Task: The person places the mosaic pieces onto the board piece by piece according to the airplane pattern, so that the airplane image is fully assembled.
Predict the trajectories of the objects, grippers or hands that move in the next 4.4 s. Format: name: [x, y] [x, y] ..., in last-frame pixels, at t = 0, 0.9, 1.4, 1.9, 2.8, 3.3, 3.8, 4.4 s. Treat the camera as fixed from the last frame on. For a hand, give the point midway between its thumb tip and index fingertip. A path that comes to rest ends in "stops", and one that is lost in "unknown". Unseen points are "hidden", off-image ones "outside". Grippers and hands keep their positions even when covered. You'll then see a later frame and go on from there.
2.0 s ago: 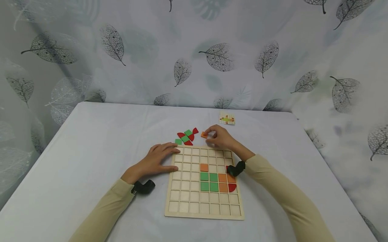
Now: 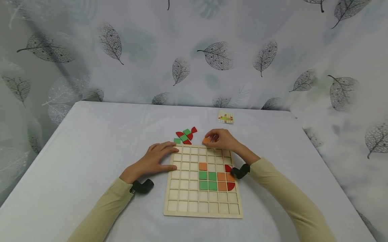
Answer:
orange square tile: [206, 141] [206, 152] [205, 157] [204, 163] [202, 180] [203, 186] [204, 194] [203, 196]
right hand: [207, 142] [208, 151] [206, 157] [205, 164] [204, 181] [204, 188] [205, 196] [204, 198]

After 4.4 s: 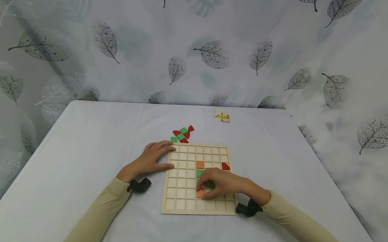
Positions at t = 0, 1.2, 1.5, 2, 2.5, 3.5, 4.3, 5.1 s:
right hand: [201, 196] [194, 177] [193, 168] [193, 156] [193, 148] [194, 133] [195, 132] [198, 134]

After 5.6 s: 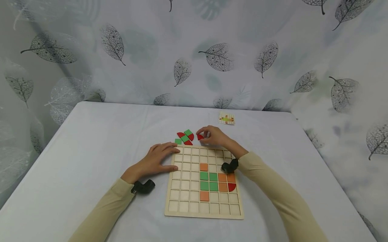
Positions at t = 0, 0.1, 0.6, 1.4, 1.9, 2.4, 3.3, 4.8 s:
red quarter-circle tile: [199, 137] [200, 137] [203, 138] [203, 140] [202, 142] [203, 146] [203, 158] [204, 160]
right hand: [200, 138] [201, 138] [203, 139] [203, 141] [203, 144] [204, 149] [204, 160] [204, 158]

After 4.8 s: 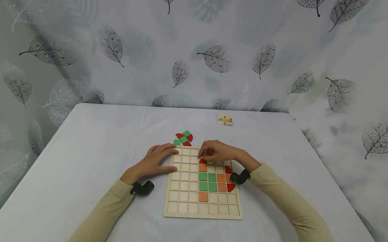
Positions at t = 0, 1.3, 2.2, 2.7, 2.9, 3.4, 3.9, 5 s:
red quarter-circle tile: [190, 138] [190, 138] [191, 139] [192, 141] [194, 142] [195, 142] [198, 140] [201, 149]
right hand: [203, 159] [196, 146] [194, 142] [195, 143] [194, 143] [196, 143] [201, 142] [204, 151]

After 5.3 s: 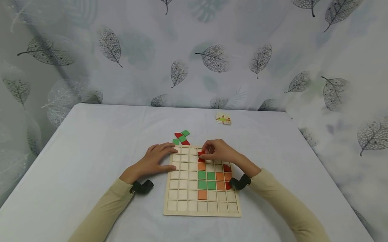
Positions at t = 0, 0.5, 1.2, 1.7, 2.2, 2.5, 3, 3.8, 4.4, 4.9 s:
red quarter-circle tile: [201, 154] [200, 160] [203, 173] [203, 178] [205, 184] [205, 190] [204, 200] [204, 207] stops
right hand: [203, 155] [203, 162] [205, 176] [206, 181] [206, 188] [207, 192] [206, 204] [206, 208] [207, 209] [204, 204]

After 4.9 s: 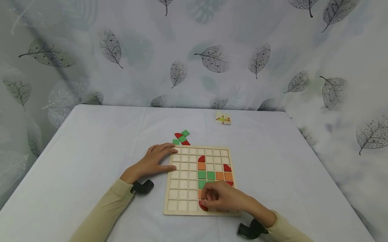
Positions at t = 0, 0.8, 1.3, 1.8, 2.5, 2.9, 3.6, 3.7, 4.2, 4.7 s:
right hand: [204, 203] [201, 187] [197, 171] [197, 162] [195, 153] [195, 149] [192, 141] [190, 140] [187, 135] [187, 136]

